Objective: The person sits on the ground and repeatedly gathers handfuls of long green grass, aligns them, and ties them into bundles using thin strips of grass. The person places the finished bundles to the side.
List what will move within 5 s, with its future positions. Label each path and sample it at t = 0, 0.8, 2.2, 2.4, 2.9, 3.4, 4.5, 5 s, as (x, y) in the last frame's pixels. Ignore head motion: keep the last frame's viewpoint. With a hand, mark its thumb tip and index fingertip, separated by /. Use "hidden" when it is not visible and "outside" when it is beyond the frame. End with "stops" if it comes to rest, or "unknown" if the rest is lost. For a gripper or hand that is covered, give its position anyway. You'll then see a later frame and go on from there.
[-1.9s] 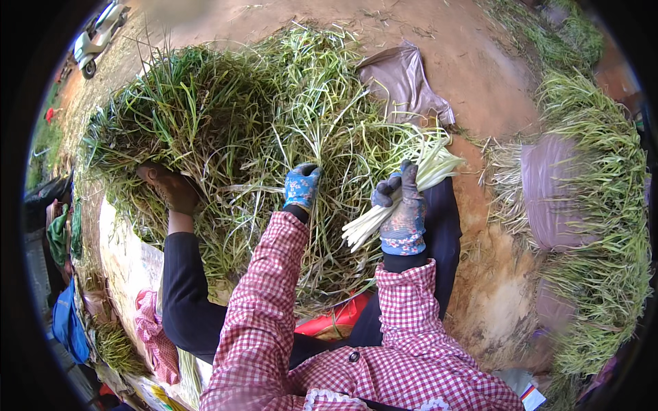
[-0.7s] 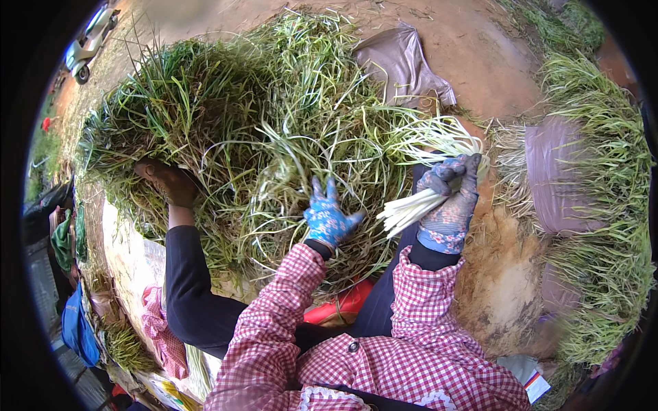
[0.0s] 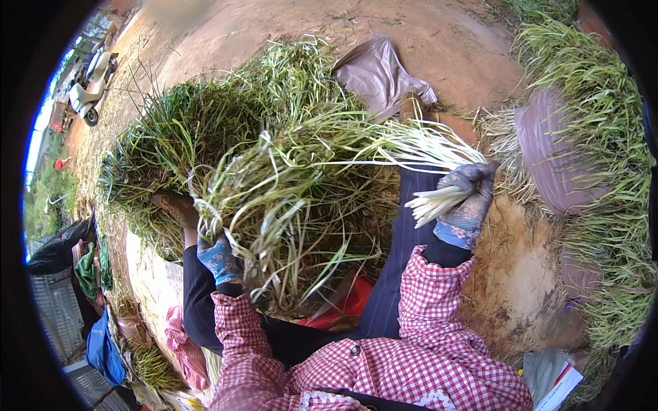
bundle of peeled white stalks: (450, 188) (493, 201) (422, 186) (400, 179) (340, 159) (367, 157) (407, 174) (393, 160)
tangled clump of loose grass leaves: (272, 200) (325, 200) (277, 204) stops
single leafy stalk: hidden hidden (281, 138) (278, 159) (315, 164) (196, 151) (350, 176) (339, 150)
left hand: (228, 231)/(218, 221) (360, 264)/(361, 254) (273, 175)/(272, 168) (276, 181)/(275, 173) (310, 185)/(308, 174) (188, 202)/(196, 193) (253, 230)/(248, 233) (325, 175)/(325, 165)
right hand: (497, 167)/(487, 173) (559, 185)/(550, 191) (463, 151)/(445, 164) (414, 148)/(401, 161) (314, 193)/(317, 176) (339, 170)/(345, 166) (402, 147)/(416, 148) (360, 159)/(375, 155)

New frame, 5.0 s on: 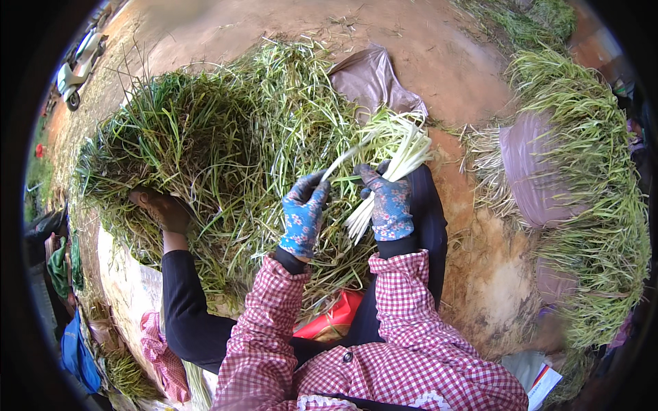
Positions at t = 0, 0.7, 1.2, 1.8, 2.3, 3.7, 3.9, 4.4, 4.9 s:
bundle of peeled white stalks: (395, 173) (372, 165) (414, 184) (406, 182) (407, 176) (436, 196) (437, 196) (389, 180) (386, 174)
single leafy stalk: (342, 159) (349, 159) (308, 191) (344, 177) (377, 158) hidden hidden hidden hidden
single leafy stalk: hidden hidden hidden hidden hidden (230, 186) (244, 202) (313, 177) (355, 199)
left hand: (326, 183)/(326, 172) (340, 193)/(339, 171) (202, 228)/(203, 228) (311, 242)/(298, 190) (371, 199)/(377, 186) (249, 230)/(239, 216) (265, 231)/(256, 219) (315, 227)/(307, 211) (340, 221)/(333, 199)
right hand: (363, 169)/(377, 167) (336, 181)/(348, 174) (419, 159)/(427, 162) (413, 155)/(418, 155) (398, 158)/(399, 143) (484, 184)/(474, 182) (484, 182)/(474, 182) (355, 176)/(361, 171) (355, 193)/(361, 187)

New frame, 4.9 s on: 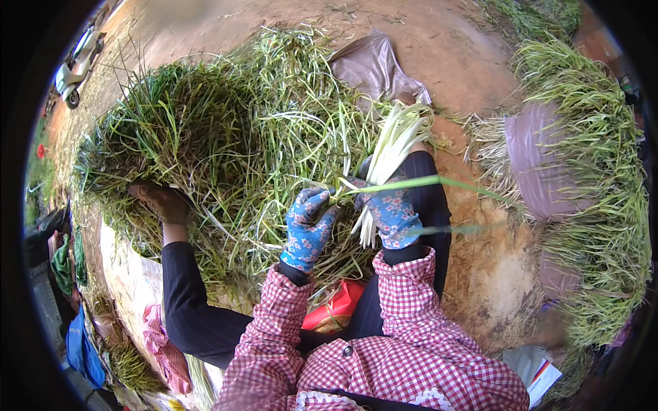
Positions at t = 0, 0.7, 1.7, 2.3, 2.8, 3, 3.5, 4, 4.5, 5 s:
bundle of peeled white stalks: (388, 162) (423, 179) (406, 165) (390, 168) (426, 182) (410, 180) (393, 174) (451, 188) (472, 195) (470, 198)
tangled clump of loose grass leaves: (298, 180) (298, 180) (298, 180) (298, 180) (298, 180) (298, 180) (298, 180) (298, 180) (312, 213) (326, 203)
single leafy stalk: (355, 188) (334, 173) (260, 134) (344, 186) (342, 162) (340, 158) (333, 147) hidden hidden hidden
left hand: (340, 211)/(332, 188) (257, 191)/(257, 191) (257, 162)/(266, 157) (342, 203)/(342, 199) (214, 216)/(196, 209) (247, 210)/(241, 192) (297, 191)/(296, 178) (339, 234)/(312, 195) (294, 271)/(287, 259) (298, 278)/(290, 249)
right hand: (355, 182)/(362, 176) (406, 156)/(428, 154) (373, 162)/(389, 154) (354, 170)/(370, 161) (433, 154)/(445, 155) (409, 151)/(423, 153) (383, 152)/(390, 138) (495, 171)/(483, 152) (523, 188)/(512, 175) (518, 189)/(511, 185)

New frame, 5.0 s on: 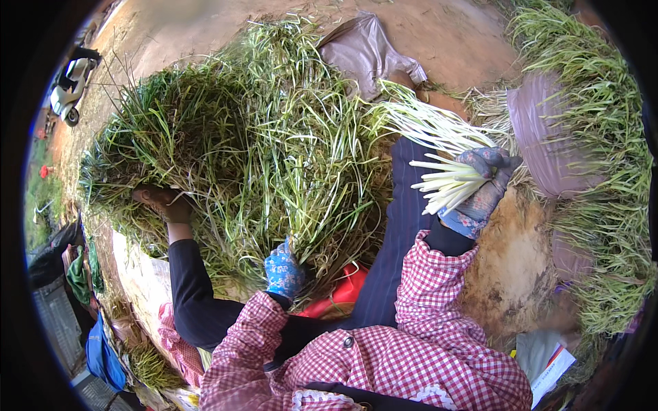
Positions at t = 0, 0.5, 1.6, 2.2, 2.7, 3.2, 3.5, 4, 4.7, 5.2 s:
bundle of peeled white stalks: (465, 175) (451, 174) (389, 167) (364, 141) (369, 142) (398, 150) (430, 164) (414, 160) stops
tangled clump of loose grass leaves: (314, 190) (283, 171) stops
single leafy stalk: hidden hidden (287, 168) (315, 140) (331, 127) (335, 164) (343, 163) (366, 151) (376, 156) (378, 146)
left hand: (300, 266)/(290, 238) (299, 234)/(281, 207) (284, 207)/(280, 192) (322, 195)/(319, 183) (318, 174)/(319, 154) (312, 183)/(308, 182) (263, 189)/(262, 189) (290, 163)/(278, 142) (307, 148)/(314, 145) (357, 164)/(354, 149)
right hand: (519, 163)/(509, 159) (502, 154)/(491, 155) (411, 131)/(399, 143) (324, 166)/(335, 156) (329, 162)/(341, 150) (356, 146)/(374, 142) (433, 131)/(448, 131) (411, 130)/(424, 128) (410, 134)/(423, 132) (411, 130)/(422, 133)

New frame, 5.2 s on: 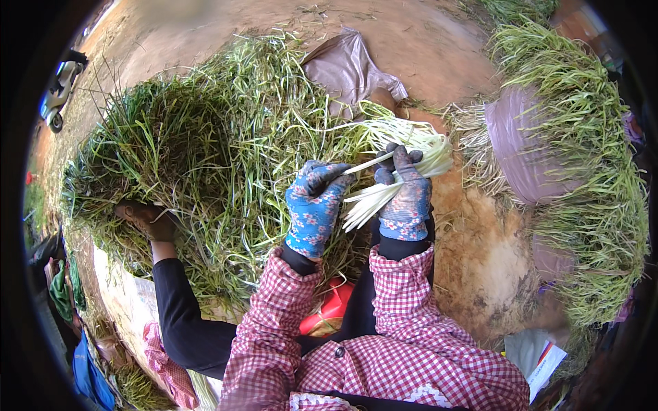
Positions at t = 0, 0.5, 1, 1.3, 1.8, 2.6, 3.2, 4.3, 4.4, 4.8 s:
bundle of peeled white stalks: (401, 180) (405, 182) (415, 187) (413, 182) (375, 172) (377, 179) (421, 184) (404, 179) stops
tangled clump of loose grass leaves: (280, 185) (280, 185) (280, 185) (280, 185) (280, 185) (280, 185) (280, 185) hidden hidden (111, 132)
single leafy stalk: (368, 164) (363, 167) (338, 196) (365, 192) hidden hidden hidden hidden hidden hidden
left hand: (348, 182)/(346, 168) (297, 164)/(303, 159) (230, 191)/(212, 175) (337, 237)/(336, 214) (314, 193)/(323, 190) (333, 249)/(341, 233) (345, 210)/(320, 175) unknown
right hand: (400, 149)/(410, 152) (410, 150)/(417, 152) (428, 153)/(435, 155) (418, 150)/(427, 150) (352, 157)/(360, 151) (413, 149)/(401, 146) (469, 157)/(458, 162) (452, 145)/(436, 154) (453, 144)/(437, 153) (449, 140)/(436, 151)

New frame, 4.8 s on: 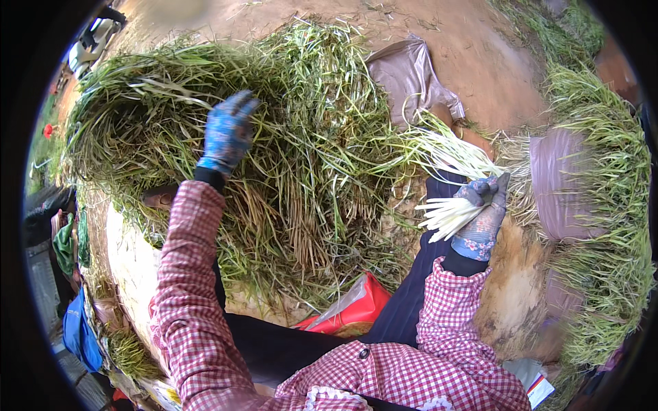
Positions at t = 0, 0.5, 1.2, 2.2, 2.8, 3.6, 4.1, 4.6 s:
bundle of peeled white stalks: (465, 203) (462, 209) (453, 205) (457, 212) (458, 216) (457, 208) (559, 226) (483, 206)
handful of green stalks with brown roots: (303, 200) (303, 200) (303, 200) (312, 94) (340, 130) (312, 156) (348, 156) (353, 157)
left hand: (233, 122)/(247, 102) (204, 96)/(206, 93) (323, 203)/(288, 178) (324, 143)/(313, 126) (351, 197)/(319, 173) (318, 226)/(286, 187) (338, 236)/(320, 222) (304, 252)/(299, 245)
right hand: (510, 177)/(498, 185) (502, 179)/(491, 191) (486, 175)/(473, 176) (496, 180)/(484, 188) (491, 184)/(480, 193) (493, 180)/(481, 183) (620, 249)/(610, 252) (524, 187)/(517, 193)

